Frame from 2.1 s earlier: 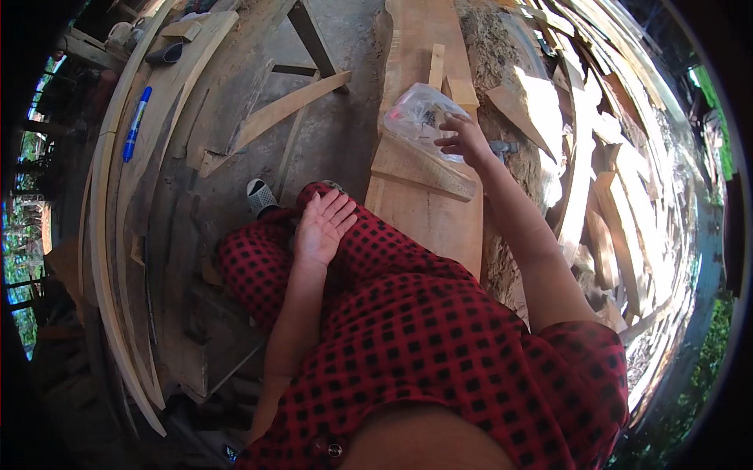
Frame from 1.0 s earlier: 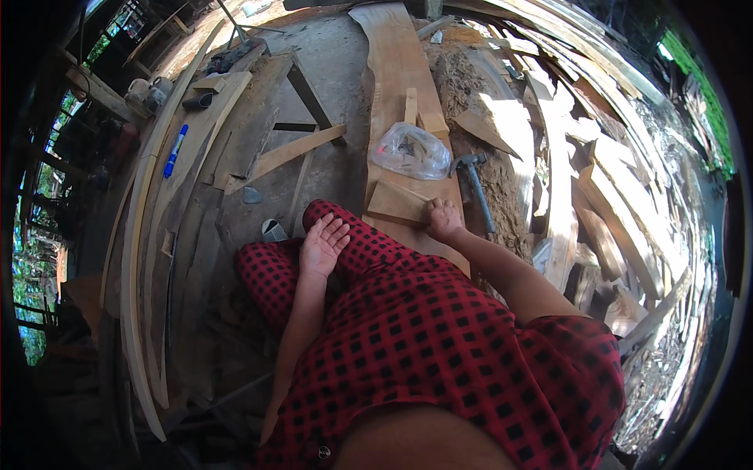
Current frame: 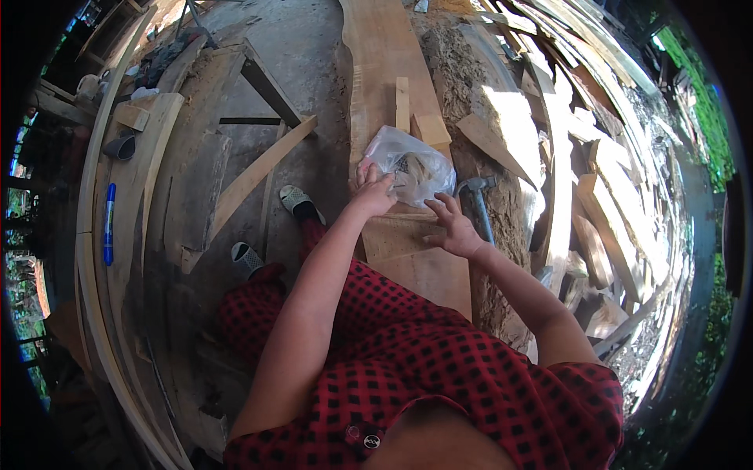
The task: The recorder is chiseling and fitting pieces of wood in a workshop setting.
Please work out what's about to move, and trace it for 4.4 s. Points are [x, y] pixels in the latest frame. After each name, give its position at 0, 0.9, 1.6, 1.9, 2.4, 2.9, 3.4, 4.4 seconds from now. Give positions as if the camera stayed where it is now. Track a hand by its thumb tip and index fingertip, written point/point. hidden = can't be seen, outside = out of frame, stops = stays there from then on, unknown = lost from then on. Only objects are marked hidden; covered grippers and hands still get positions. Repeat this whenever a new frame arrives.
clear plastic bag of nails: [408, 167] [399, 174] [392, 171] [389, 163] [383, 180] [382, 180] [391, 189] [391, 189]
left hand: [394, 199]/[389, 175] [370, 192]/[365, 159] [371, 200]/[352, 159] [365, 193]/[341, 154] [356, 217]/[342, 198] [364, 254]/[354, 221] [378, 263]/[369, 234] [382, 259]/[373, 231]
right hand: [429, 241]/[429, 201] [445, 192]/[452, 183] [429, 164]/[429, 127] [401, 190]/[393, 170] [432, 207]/[424, 185] [411, 206]/[414, 166] [412, 256]/[406, 214] [428, 265]/[425, 224]

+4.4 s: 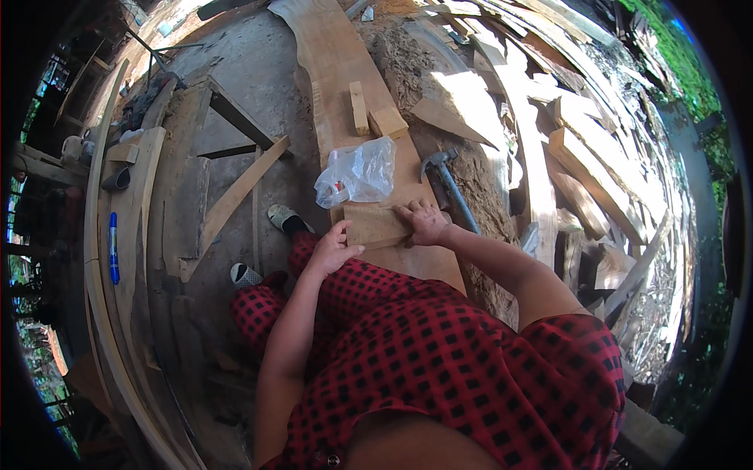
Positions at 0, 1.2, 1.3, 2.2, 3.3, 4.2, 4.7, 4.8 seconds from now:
thick pale wooden wedge: [379, 224] [382, 147] [385, 150] [379, 146] stops
long tapered reddish wood offcut: [449, 120] [449, 120] [449, 120] [439, 115] [436, 240] stops
small hollowed wooden block: [388, 122] [388, 122] [388, 122] [388, 122] [388, 122] [384, 92] [373, 196] [378, 216]
left hand: [361, 245]/[349, 223] [284, 246]/[287, 238] [283, 242]/[288, 235] unknown
right hand: [409, 243]/[397, 206] [423, 154]/[400, 131] [425, 153]/[401, 134] [458, 136]/[457, 115] [403, 144]/[414, 128] [383, 93]/[391, 95] [398, 160]/[364, 183] [400, 177]/[368, 203]

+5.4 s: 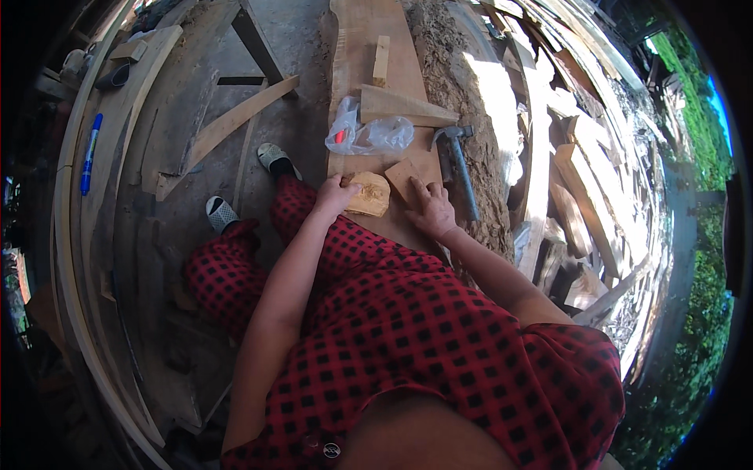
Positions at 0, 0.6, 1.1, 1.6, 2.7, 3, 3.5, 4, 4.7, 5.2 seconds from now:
long tapered reddish wood offcut: [407, 184] [416, 199] [416, 199] [416, 199] [416, 199] [416, 199] [416, 199] [416, 199] [414, 192] [429, 192]
metal claw hammer: [461, 163] [460, 151] [474, 142] [474, 162] stops
wooden-handled chisel: hidden hidden hidden hidden hidden hidden [473, 172] [352, 172] [323, 170] [319, 164]
left hand: [359, 184]/[349, 177] [356, 186]/[340, 173] [354, 184]/[341, 170] [347, 179]/[339, 171] [349, 177]/[341, 169] [349, 180]/[342, 173] [349, 180]/[344, 169] [375, 169]/[364, 163] [341, 178]/[336, 169] [335, 173]/[330, 162]
right hand: [413, 212]/[420, 180] [470, 178]/[473, 169] [477, 162]/[483, 150] [445, 168]/[453, 159] [450, 190]/[445, 155] [452, 178]/[446, 153] [492, 166]/[491, 153] [344, 154]/[333, 117] [424, 227]/[434, 194] [445, 217]/[436, 201]

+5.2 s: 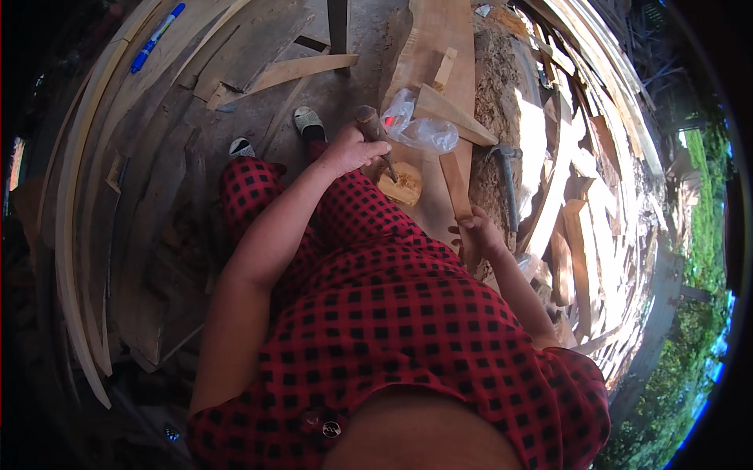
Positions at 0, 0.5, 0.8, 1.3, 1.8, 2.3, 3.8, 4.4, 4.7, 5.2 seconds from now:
long tapered reddish wood offcut: [458, 197] [415, 74] [405, 35] [395, 95] [368, 61] [371, 95] [443, 172] [454, 214] [460, 203] [450, 211]
wooden-handled chisel: [375, 135] [390, 138] [390, 135] [383, 141] [366, 135] [367, 140] [364, 136] [364, 137] [371, 126] [422, 146]
left hand: [388, 148]/[386, 137] [398, 150]/[395, 142] [397, 148]/[396, 138] [393, 148]/[394, 137] [378, 146]/[379, 135] [373, 145]/[375, 137] [383, 148]/[375, 140] [382, 142]/[377, 136] [393, 137]/[387, 129] [431, 164]/[430, 149]
right hand: [467, 223]/[460, 208] [450, 135]/[460, 75] [437, 111]/[439, 49] [447, 123]/[432, 73] [421, 119]/[417, 70] [412, 122]/[401, 74] [452, 197]/[455, 185] [456, 234]/[455, 233] [464, 228]/[463, 226] [452, 235]/[452, 229]

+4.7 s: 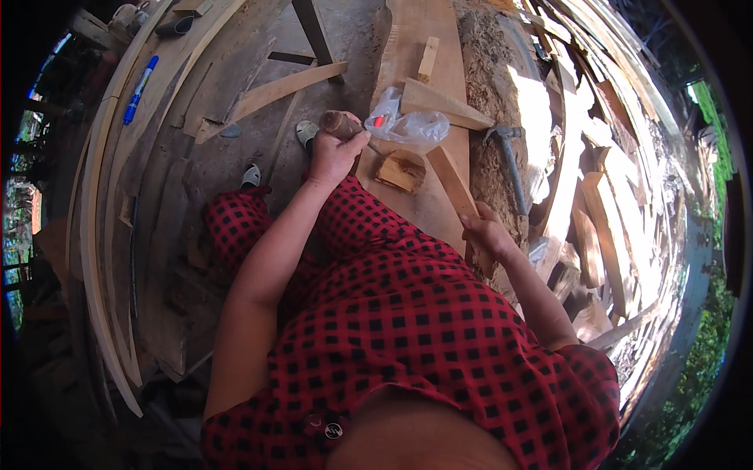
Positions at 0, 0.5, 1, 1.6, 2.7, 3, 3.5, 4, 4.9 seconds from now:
long tapered reddish wood offcut: [455, 190] [449, 201] [462, 177] [572, 124] [521, 162] [551, 155] [488, 165] [441, 188] [552, 103]
wooden-handled chisel: [346, 129] [402, 140] [421, 139] [447, 141] [455, 144] [453, 142] [446, 145] [342, 142] [423, 133]
left hand: [370, 136]/[363, 129] [413, 156]/[410, 141] [426, 154]/[422, 138] [445, 161]/[444, 142] [447, 163]/[450, 143] [445, 163]/[448, 143] [446, 164]/[454, 141] [362, 140]/[358, 136] [429, 150]/[422, 135]
right hand: [462, 217]/[463, 214] [453, 225]/[455, 218] [465, 211]/[471, 193] [521, 188]/[546, 154] [502, 215]/[521, 183] [511, 210]/[530, 185] [487, 215]/[501, 184] [443, 223]/[451, 212] [512, 169]/[527, 137]

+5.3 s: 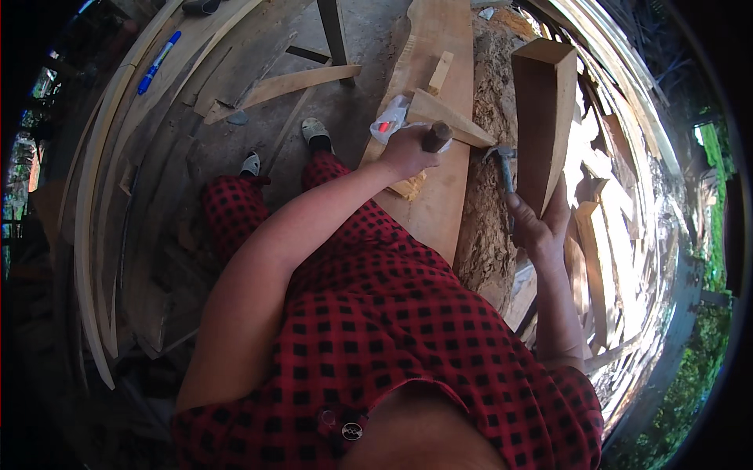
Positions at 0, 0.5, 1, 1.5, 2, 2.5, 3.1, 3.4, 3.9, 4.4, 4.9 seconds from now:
long tapered reddish wood offcut: [542, 123] [475, 154] [547, 128] [482, 153] [441, 203] [466, 194] [486, 125] [460, 151] [548, 125] [483, 158] [544, 145]
wooden-handled chisel: [434, 139] [434, 147] [446, 140] [444, 144] [344, 140] [394, 138] [427, 137] [430, 153] [442, 143] [446, 152] [452, 152]
left hand: [439, 160]/[434, 142] [442, 165]/[440, 149] [445, 163]/[444, 143] [443, 166]/[445, 148] [360, 138]/[355, 135] [407, 156]/[402, 145] [432, 161]/[425, 143] [441, 166]/[439, 147] [441, 164]/[437, 144] [444, 172]/[442, 153] [444, 173]/[447, 153]
right hand: [510, 195]/[532, 158] [490, 215]/[501, 181] [519, 189]/[532, 165] [488, 212]/[497, 182] [441, 242]/[449, 236] [462, 234]/[467, 230] [498, 199]/[509, 166] [489, 216]/[498, 183] [501, 197]/[519, 168] [489, 222]/[499, 197] [503, 216]/[525, 186]

